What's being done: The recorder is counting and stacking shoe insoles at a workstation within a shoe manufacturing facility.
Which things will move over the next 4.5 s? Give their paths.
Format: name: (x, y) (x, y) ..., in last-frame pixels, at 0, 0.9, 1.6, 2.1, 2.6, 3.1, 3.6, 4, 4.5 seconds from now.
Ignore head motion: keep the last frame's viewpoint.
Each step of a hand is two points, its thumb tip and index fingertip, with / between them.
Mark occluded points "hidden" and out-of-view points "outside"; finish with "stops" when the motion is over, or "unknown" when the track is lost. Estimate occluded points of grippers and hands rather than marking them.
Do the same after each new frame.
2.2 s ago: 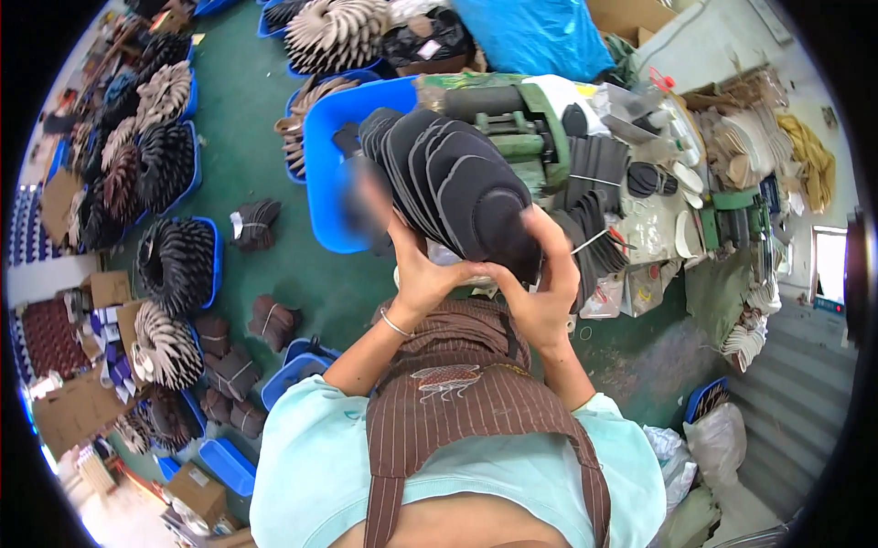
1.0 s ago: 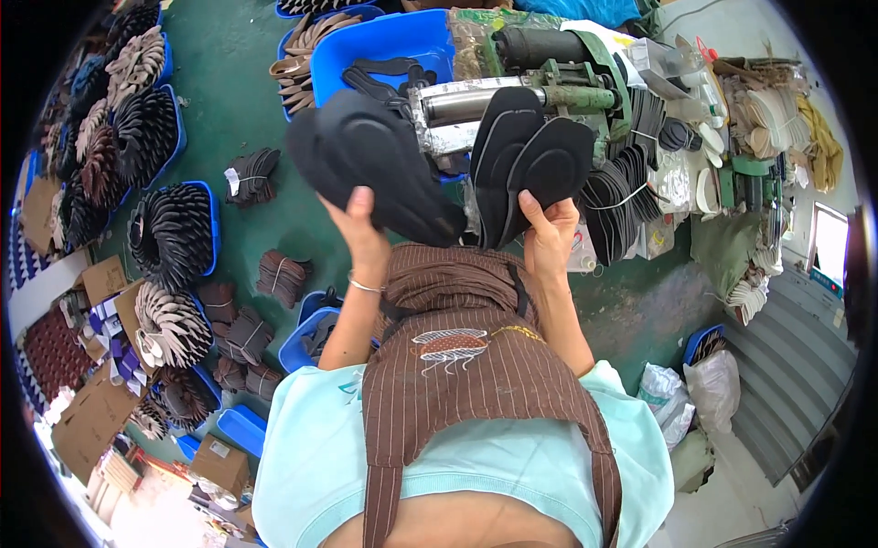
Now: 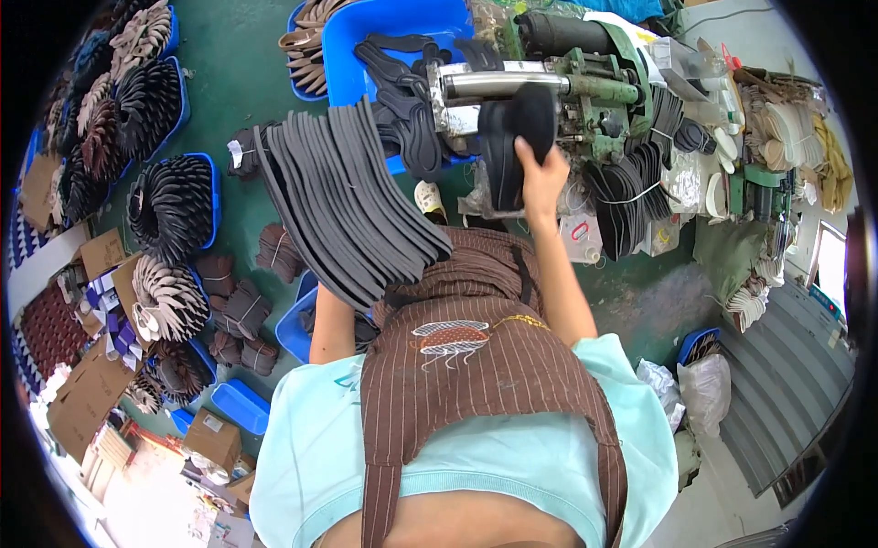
stack of black insoles: (343, 203) (414, 197) (434, 208) (433, 206) (440, 214) (438, 208) (440, 209) (440, 202) (444, 193)
black insole: hidden hidden hidden (479, 159) (511, 160) hidden hidden hidden hidden
left hand: (300, 205)/(326, 174) (372, 231)/(389, 195) (402, 221)/(412, 195) (395, 211)/(415, 194) (411, 212)/(424, 195) (410, 204)/(426, 188) (419, 202)/(425, 183) (414, 194)/(421, 174) (422, 195)/(422, 171)
right hand: (518, 149)/(520, 145) (466, 188)/(453, 177) (501, 168)/(483, 167) (505, 178)/(488, 173) (532, 149)/(513, 163) (506, 143)/(493, 150) (493, 164)/(486, 180) (494, 162)/(477, 173) (497, 172)/(479, 167)

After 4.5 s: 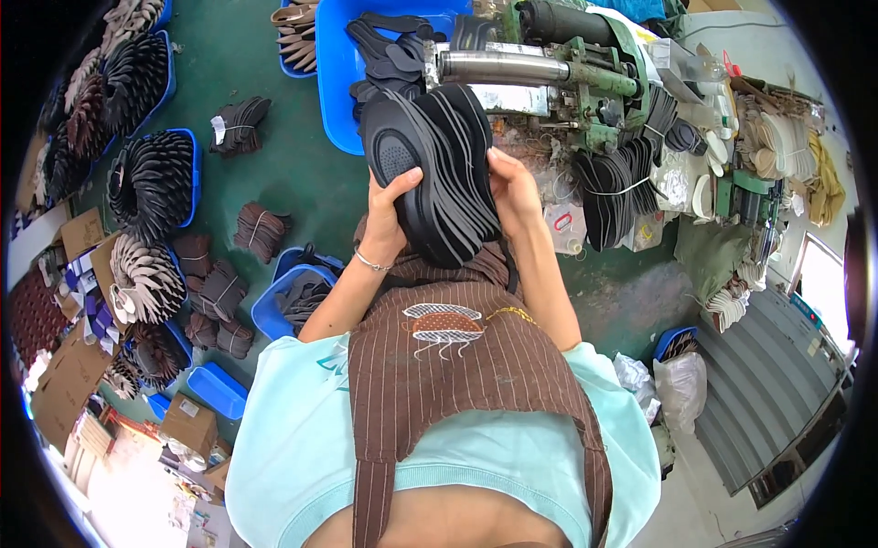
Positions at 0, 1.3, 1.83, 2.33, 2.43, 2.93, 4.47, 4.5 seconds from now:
stack of black insoles: (432, 171) (437, 166) (436, 154) (439, 162) (445, 161) (453, 167) (471, 150) (471, 153)
black insole: hidden hidden hidden (494, 153) (508, 142) hidden hidden hidden
left hand: (410, 171)/(411, 147) (416, 160)/(421, 146) (423, 152)/(423, 139) (430, 162)/(426, 148) (434, 160)/(428, 143) (446, 169)/(435, 146) (459, 152)/(443, 136) (460, 153)/(442, 136)
right hand: (488, 153)/(470, 147) (511, 134)/(503, 153) (489, 138)/(470, 139) (514, 139)/(495, 145) (527, 120)/(513, 135) (523, 126)/(504, 138) (516, 123)/(500, 120) (515, 120)/(498, 117)

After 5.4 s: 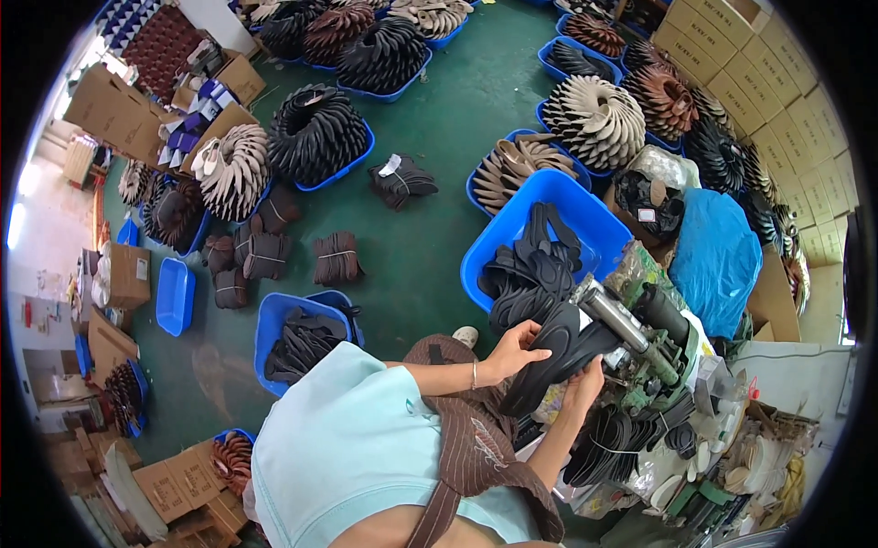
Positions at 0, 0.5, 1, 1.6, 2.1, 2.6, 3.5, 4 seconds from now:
stack of black insoles: (546, 356) (553, 339) (562, 367) (566, 372) (582, 346) hidden hidden hidden
stack of black insoles: hidden hidden hidden hidden hidden hidden (624, 443) (679, 464)
left hand: (548, 352)/(546, 337) (558, 337)/(564, 333) (536, 313)/(540, 304) (505, 305)/(509, 295) (495, 300)/(498, 291) (516, 336)/(517, 325) (604, 455)/(604, 425) (631, 453)/(646, 424)
right hand: (595, 359)/(582, 351) (545, 354)/(589, 342) (566, 372)/(574, 366) (569, 379)/(593, 370) (588, 352)/(591, 351) (581, 394)/(593, 391) (634, 450)/(647, 449) (691, 468)/(699, 467)

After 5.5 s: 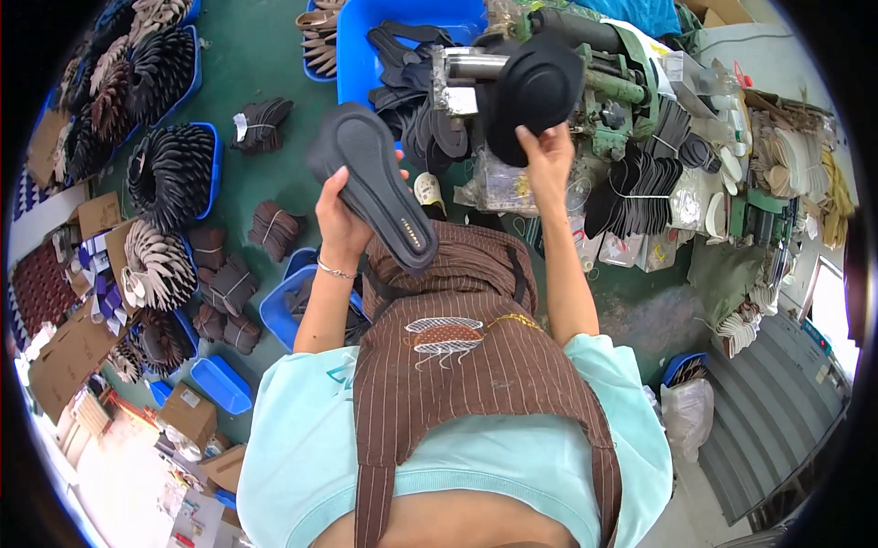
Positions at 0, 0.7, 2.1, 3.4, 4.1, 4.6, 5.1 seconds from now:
stack of black insoles: (373, 181) (397, 158) (410, 166) (407, 176) (457, 125) hidden hidden
black insole: (532, 96) (502, 111) hidden hidden hidden hidden hidden
left hand: (337, 167)/(378, 142) (403, 171)/(397, 147) (431, 162)/(415, 144) (415, 153)/(428, 154) (416, 161)/(418, 149) (464, 183)/(461, 170) (604, 210)/(577, 178)
right hand: (518, 136)/(531, 119) (495, 137)/(484, 136) (486, 143)/(483, 143) (493, 167)/(501, 160) (462, 129)/(468, 128) (570, 234)/(570, 227) (650, 226)/(655, 216)

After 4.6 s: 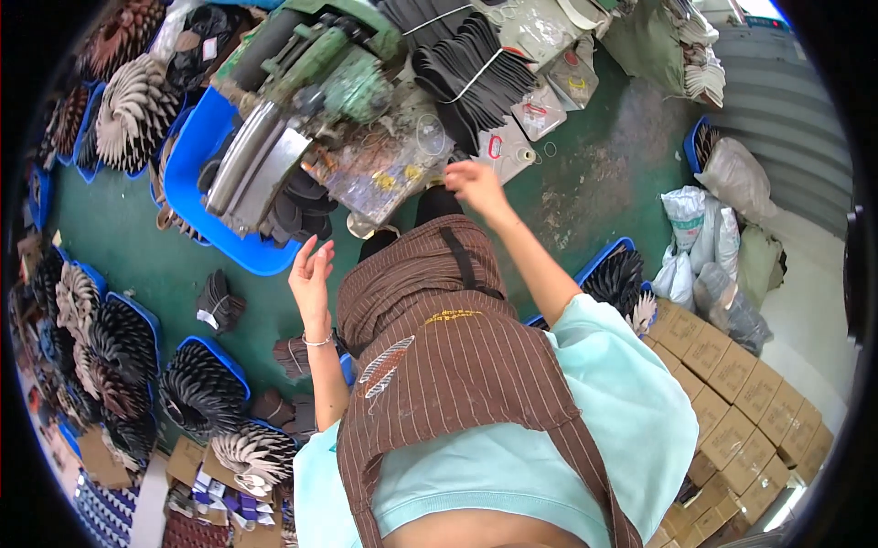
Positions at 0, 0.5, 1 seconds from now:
string-tied bundle of black insoles: (471, 79) (468, 85) (478, 96)
left hand: (322, 248)/(317, 236) (459, 125)/(417, 124) (428, 137)/(429, 135)
right hand: (451, 177)/(447, 170) (526, 83)/(521, 71) (565, 111)/(556, 93)

